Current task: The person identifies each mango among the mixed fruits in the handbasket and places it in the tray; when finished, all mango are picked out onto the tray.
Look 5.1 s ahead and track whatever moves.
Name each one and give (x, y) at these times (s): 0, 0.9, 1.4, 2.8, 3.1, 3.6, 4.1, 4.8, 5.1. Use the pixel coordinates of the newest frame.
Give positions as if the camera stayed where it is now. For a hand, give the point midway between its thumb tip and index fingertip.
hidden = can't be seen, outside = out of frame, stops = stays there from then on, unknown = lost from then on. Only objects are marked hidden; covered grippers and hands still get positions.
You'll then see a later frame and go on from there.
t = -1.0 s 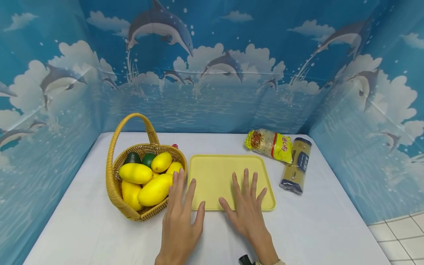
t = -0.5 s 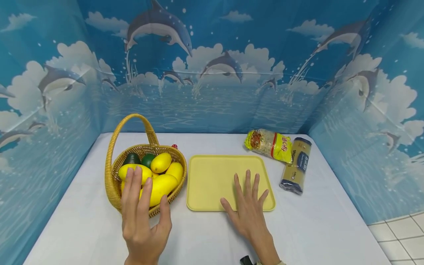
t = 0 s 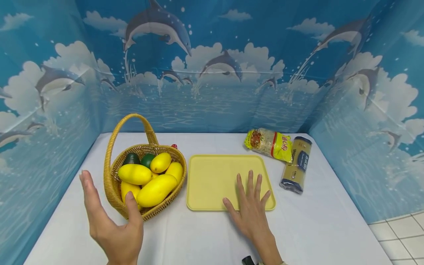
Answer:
yellow mango: (156, 191) (156, 191) (156, 191) (155, 191) (154, 191) (153, 190) (161, 180) (191, 162) (197, 160)

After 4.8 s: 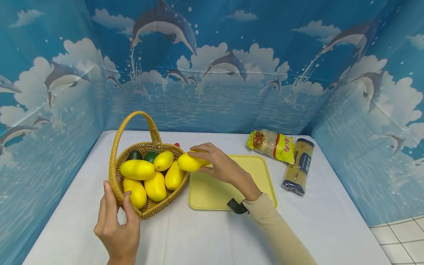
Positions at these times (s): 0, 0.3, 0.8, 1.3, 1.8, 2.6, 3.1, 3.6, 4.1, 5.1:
yellow mango: (195, 161) (200, 159) (205, 161) (205, 161) (205, 160) (207, 162) stops
right hand: (199, 163) (205, 160) (211, 161) (209, 161) (209, 159) (210, 156) (192, 156) (156, 166) (140, 168) (142, 171)

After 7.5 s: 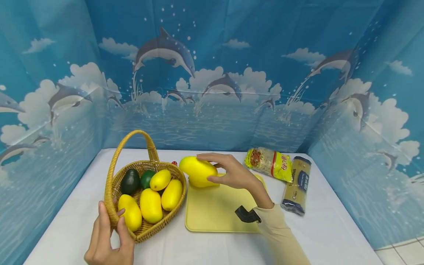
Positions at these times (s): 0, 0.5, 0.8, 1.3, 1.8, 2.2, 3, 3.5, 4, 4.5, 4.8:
yellow mango: (198, 169) (223, 173) (234, 175) (242, 182) stops
right hand: (209, 169) (233, 172) (245, 174) (252, 180) (252, 178) (251, 177) (252, 164) (229, 162) (196, 165) (171, 170) (167, 174)

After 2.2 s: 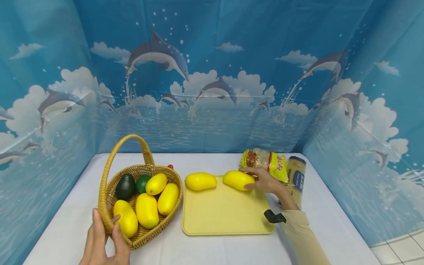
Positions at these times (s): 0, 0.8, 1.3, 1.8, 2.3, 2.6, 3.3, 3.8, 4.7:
yellow mango: (156, 184) (156, 184) (156, 184) (156, 184) (156, 184) (156, 185) (156, 183) (154, 181) (181, 174)
right hand: (247, 178) (248, 166) (224, 164) (191, 168) (167, 174) (163, 178) (160, 183) (158, 178) (187, 168)

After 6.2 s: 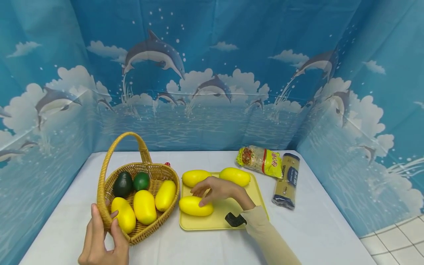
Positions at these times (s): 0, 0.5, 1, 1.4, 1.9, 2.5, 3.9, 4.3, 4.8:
yellow mango: (196, 206) (200, 202) (200, 197) stops
right hand: (202, 200) (205, 200) (205, 196) (206, 195) (209, 193) (194, 185) (148, 195) (148, 197) (146, 200)

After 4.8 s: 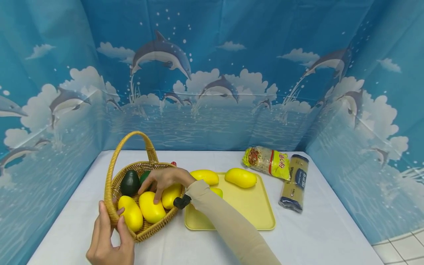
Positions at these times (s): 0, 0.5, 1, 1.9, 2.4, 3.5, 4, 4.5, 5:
yellow mango: (152, 207) (153, 205) (153, 205) (151, 209) (156, 203) (177, 193) (192, 195) (214, 192) (235, 196)
right hand: (152, 198) (153, 195) (159, 190) (155, 204) (162, 196) (183, 190) (202, 192) (225, 190) (245, 195)

